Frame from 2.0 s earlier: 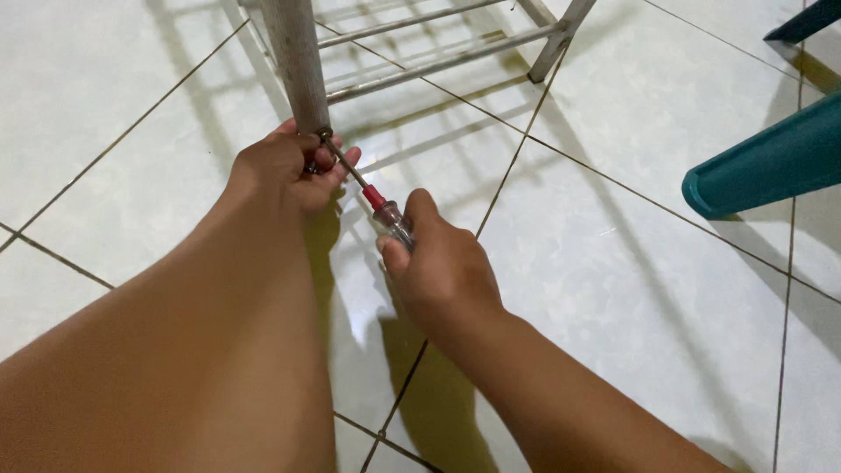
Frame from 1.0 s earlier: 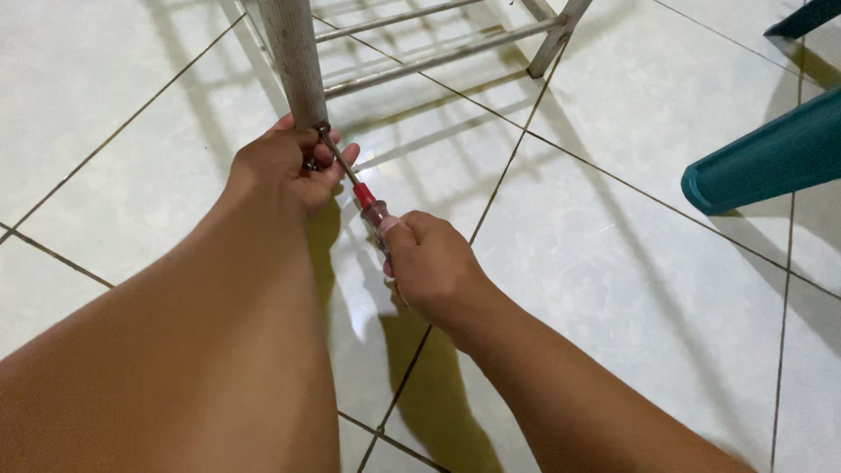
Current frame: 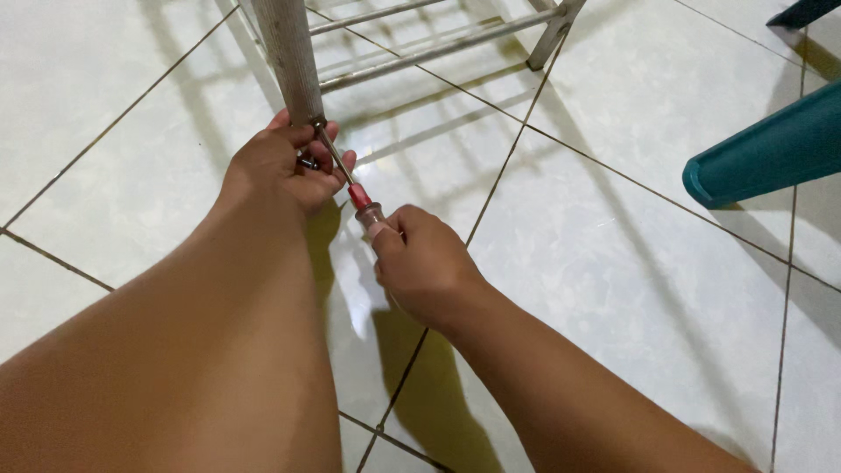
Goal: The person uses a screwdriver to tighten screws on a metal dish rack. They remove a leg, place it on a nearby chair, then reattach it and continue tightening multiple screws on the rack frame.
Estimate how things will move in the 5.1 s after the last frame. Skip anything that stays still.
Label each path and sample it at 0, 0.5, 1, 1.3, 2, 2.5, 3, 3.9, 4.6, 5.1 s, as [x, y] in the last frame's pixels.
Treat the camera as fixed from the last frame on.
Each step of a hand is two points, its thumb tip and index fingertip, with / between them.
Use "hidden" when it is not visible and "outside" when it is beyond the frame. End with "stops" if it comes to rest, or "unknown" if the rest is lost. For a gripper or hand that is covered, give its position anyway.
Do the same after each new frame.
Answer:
screwdriver with clear and red handle: [363, 201] [368, 198] [373, 198] [377, 196] [378, 199] [380, 195] [382, 196] [374, 202] [373, 193] [378, 199]
left hand: [306, 138]/[291, 116] [305, 137]/[290, 113] [307, 135]/[320, 129] stops
right hand: [370, 226]/[378, 244] [375, 233]/[399, 217] [380, 236]/[398, 222] [390, 235]/[407, 217] [397, 223]/[395, 229] [396, 229]/[408, 218] [396, 227]/[403, 215] [400, 226]/[389, 233] [384, 243]/[387, 229] [392, 247]/[391, 234]

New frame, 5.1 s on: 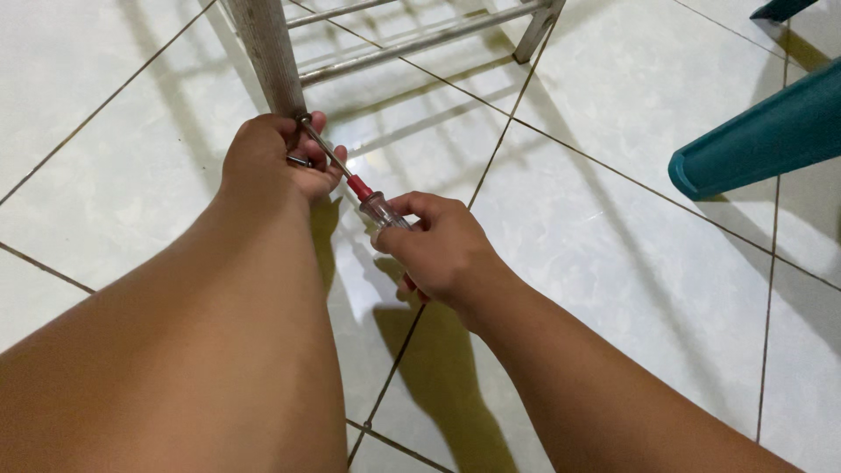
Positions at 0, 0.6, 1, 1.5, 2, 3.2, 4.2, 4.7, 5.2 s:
screwdriver with clear and red handle: [364, 193] [367, 193] [368, 191] [357, 193] [363, 194] [361, 192] [365, 190] [369, 202] [392, 215]
bunch of metal screws: [298, 160] [300, 160] [300, 158] [299, 160] [302, 159] [298, 158] [302, 156] [304, 159] [317, 164]
metal screw: [302, 117] [303, 120] [304, 119] [302, 117] [306, 120] [301, 117] [304, 117] [309, 127] [319, 129]
left hand: [290, 130]/[302, 119] [290, 128]/[301, 120] [292, 128]/[300, 118] [295, 128]/[302, 117] [296, 130]/[304, 119] [293, 128]/[298, 118] [294, 129]/[300, 117] [302, 136]/[305, 125] [321, 140]/[325, 128]
right hand: [378, 242]/[378, 229] [377, 239]/[382, 221] [385, 227]/[385, 216] [371, 237]/[385, 232] [370, 238]/[392, 229] [378, 243]/[401, 233] [382, 229]/[404, 225] [377, 229]/[399, 242] [399, 240]/[415, 251]

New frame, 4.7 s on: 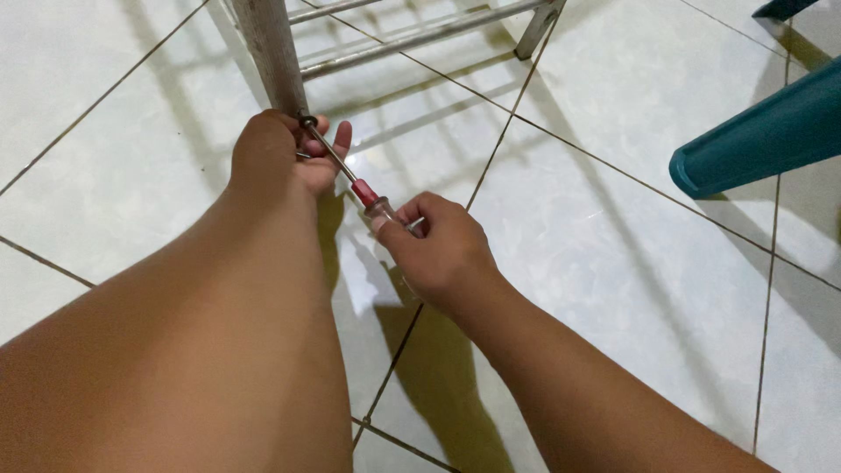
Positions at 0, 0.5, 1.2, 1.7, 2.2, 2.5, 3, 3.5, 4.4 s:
screwdriver with clear and red handle: [368, 198] [391, 212] [414, 196] [418, 194] [388, 193] [382, 195] [415, 198] [459, 172] [453, 152]
metal dish rack: [376, 20] [376, 20] [378, 8] [344, 10] [272, 12] [234, 15] [224, 18] [224, 18] [259, 64]
bunch of metal screws: [302, 155] [316, 161] [334, 128] [306, 116] [199, 112] [245, 117] [316, 124] [381, 130] [400, 118]
left hand: [301, 132]/[304, 121] [319, 137]/[324, 124] [316, 88]/[320, 91] [264, 78]/[289, 84] [112, 78]/[172, 85] [63, 94]/[108, 91] [161, 118]/[179, 96] [388, 96]/[397, 81] [399, 81]/[411, 72]
right hand: [376, 226]/[398, 239] [398, 236]/[414, 248] [422, 217]/[434, 236] [427, 217]/[439, 238] [401, 216]/[413, 239] [394, 218]/[408, 238] [425, 218]/[430, 243] [471, 202]/[462, 216] [467, 181]/[462, 199]

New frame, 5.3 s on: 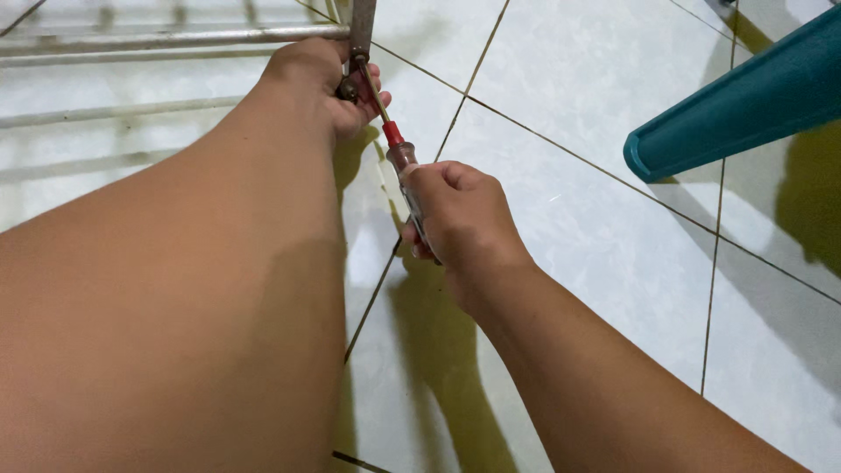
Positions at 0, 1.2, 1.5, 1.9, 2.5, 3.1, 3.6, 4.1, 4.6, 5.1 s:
metal dish rack: [171, 34] [175, 34] [176, 36] [179, 39] [180, 35] [182, 35] [183, 33] [185, 35] [190, 35] [192, 33]
right hand: [408, 177]/[404, 196] [388, 176]/[417, 192] [399, 184]/[378, 212] [408, 175]/[385, 208] [392, 196]/[408, 210] [416, 176]/[391, 210] [392, 191]/[395, 209] [394, 188]/[413, 201] [396, 190]/[422, 202] [424, 181]/[421, 201]

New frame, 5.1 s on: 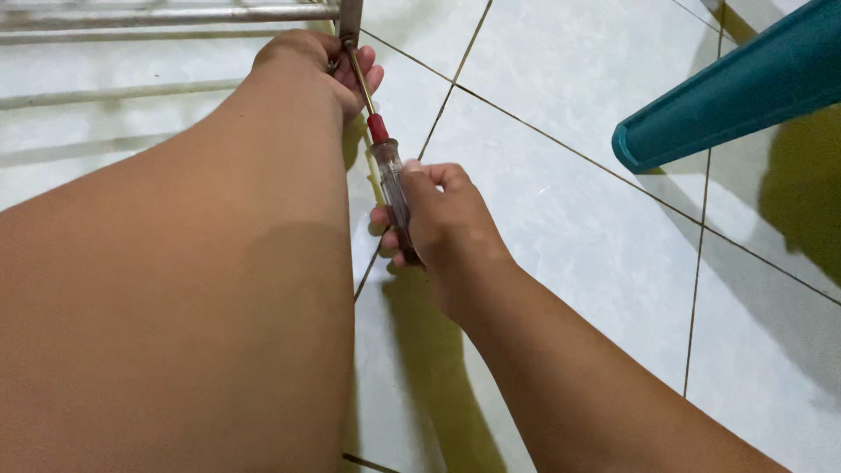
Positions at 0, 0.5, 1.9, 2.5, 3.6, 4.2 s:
metal dish rack: [167, 16] [184, 31] [171, 16] [189, 19] [165, 12] [166, 12]
bunch of metal screws: [334, 64] [341, 76] [337, 86] [346, 90] [339, 81] [338, 86]
left hand: [328, 49]/[348, 56] [335, 56]/[355, 60] [325, 42]/[350, 53] [338, 32]/[354, 55] [324, 38]/[352, 49] [332, 47]/[352, 55]
right hand: [410, 173]/[407, 192] [412, 182]/[406, 190] [388, 184]/[401, 201] [378, 187]/[407, 193] [418, 166]/[390, 198] [373, 187]/[399, 199]

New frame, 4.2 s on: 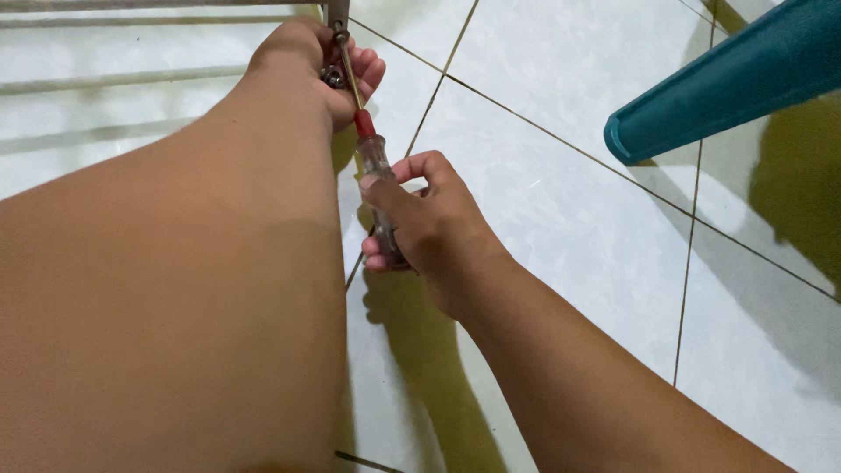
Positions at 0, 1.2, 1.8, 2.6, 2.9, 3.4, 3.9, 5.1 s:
screwdriver with clear and red handle: [367, 131] [390, 122] [408, 33] outside hidden hidden hidden hidden
metal dish rack: [160, 3] [128, 1] [128, 1] outside outside outside outside outside
bunch of metal screws: [332, 78] [335, 22] outside outside outside outside outside outside
metal screw: [340, 35] outside outside hidden hidden hidden hidden hidden
left hand: [326, 39]/[346, 47] outside outside outside outside outside outside/[113, 19] outside/[138, 21]
right hand: [366, 177]/[391, 189] [390, 180]/[412, 169] [458, 96]/[425, 109] outside unknown

